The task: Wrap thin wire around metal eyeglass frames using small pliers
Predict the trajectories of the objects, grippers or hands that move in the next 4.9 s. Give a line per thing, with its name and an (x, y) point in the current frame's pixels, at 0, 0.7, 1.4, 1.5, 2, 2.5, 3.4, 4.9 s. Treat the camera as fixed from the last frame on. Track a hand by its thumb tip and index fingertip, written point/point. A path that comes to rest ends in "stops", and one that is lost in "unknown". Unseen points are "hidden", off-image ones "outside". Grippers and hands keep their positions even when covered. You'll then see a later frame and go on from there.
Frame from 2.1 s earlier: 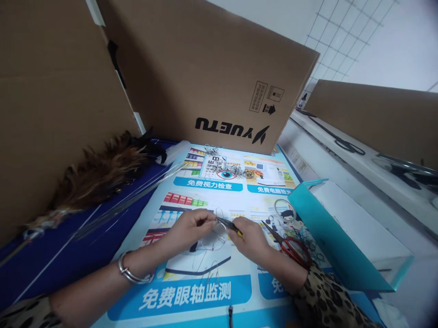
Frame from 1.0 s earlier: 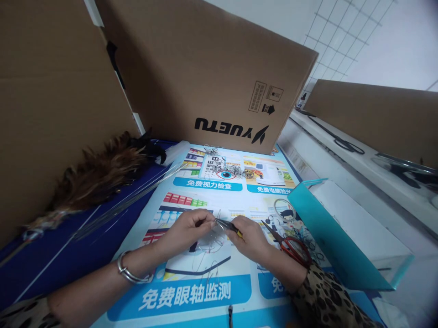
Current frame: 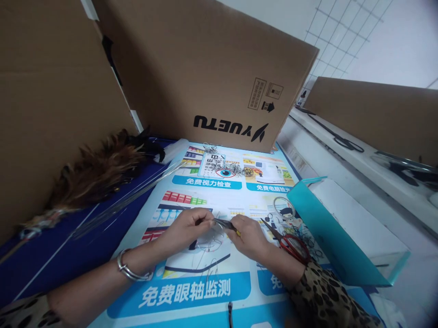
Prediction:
small yellow-handled pliers: (231, 226) (231, 226) (232, 226) (233, 224) (234, 222) (234, 221) (238, 219) (240, 216)
thin metal wire loop frame: (213, 232) (213, 233) (213, 233) (215, 231) (215, 229) (217, 229) (220, 228) (223, 230)
left hand: (214, 222)/(211, 229) (213, 222)/(210, 230) (214, 221)/(211, 229) (213, 220)/(213, 225) (212, 218)/(214, 222) (216, 222)/(216, 226) (217, 220)/(218, 226) (220, 228)/(217, 237)

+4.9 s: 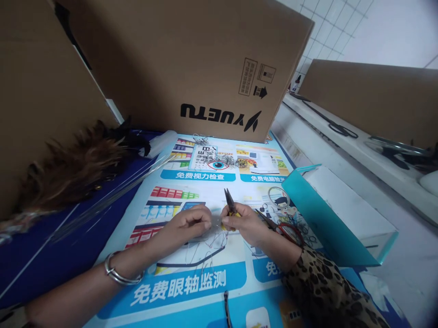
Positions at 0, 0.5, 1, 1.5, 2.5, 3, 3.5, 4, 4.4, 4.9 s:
small yellow-handled pliers: (233, 209) (233, 208) (231, 211) (234, 208) (236, 205) (241, 202) (239, 203) (235, 206) (242, 201) (238, 209)
thin metal wire loop frame: (216, 223) (216, 223) (215, 224) (215, 223) (218, 220) (218, 218) (218, 218) (218, 219) (219, 216) (216, 214)
left hand: (212, 222)/(209, 231) (210, 217)/(211, 224) (210, 219)/(214, 221) (208, 222)/(213, 221) (213, 222)/(214, 223) (211, 219)/(208, 223) (209, 215)/(208, 219) (213, 218)/(210, 224) (210, 215)/(208, 220) (208, 212)/(207, 216)
right hand: (224, 221)/(225, 217) (226, 219)/(225, 217) (225, 221)/(221, 217) (225, 221)/(227, 219) (227, 216)/(228, 212) (231, 212)/(232, 204) (230, 212)/(230, 209) (225, 212)/(224, 210) (233, 207)/(232, 204) (228, 216)/(229, 216)

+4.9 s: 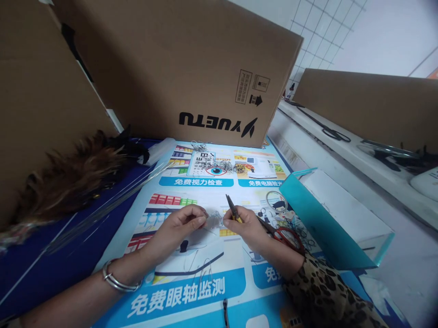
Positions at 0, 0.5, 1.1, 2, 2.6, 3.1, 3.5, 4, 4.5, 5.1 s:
small yellow-handled pliers: (235, 214) (235, 215) (233, 217) (230, 222) (223, 231) (227, 224) (228, 224) (227, 221) (225, 225) (225, 225)
thin metal wire loop frame: (214, 220) (214, 222) (213, 226) (210, 226) (203, 230) (208, 228) (208, 226) (200, 224) (201, 227) (203, 228)
left hand: (206, 218)/(205, 222) (207, 220)/(205, 226) (209, 222)/(206, 228) (208, 216)/(205, 225) (206, 215)/(199, 225) (206, 217)/(203, 227) (203, 214)/(203, 223) (197, 211)/(198, 218) (198, 217)/(198, 222) (200, 220)/(199, 222)
right hand: (225, 222)/(227, 221) (225, 222)/(225, 220) (225, 224)/(223, 222) (221, 229)/(220, 228) (217, 236)/(216, 235) (220, 231)/(219, 232) (219, 231)/(220, 231) (222, 227)/(224, 228) (223, 229)/(227, 228) (223, 230)/(229, 229)

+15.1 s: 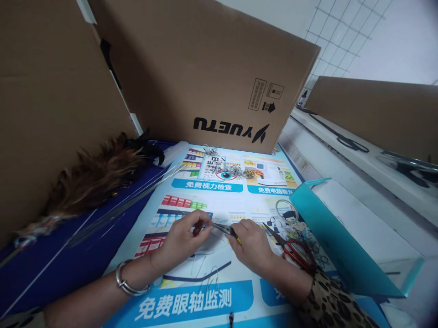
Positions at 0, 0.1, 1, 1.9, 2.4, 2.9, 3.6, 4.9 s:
right hand: (229, 235)/(233, 233) (229, 236)/(233, 233) (229, 237)/(233, 235) (229, 237)/(234, 239) (228, 237)/(233, 238) (230, 237)/(233, 234) (231, 237)/(235, 235) (229, 238)/(235, 244)

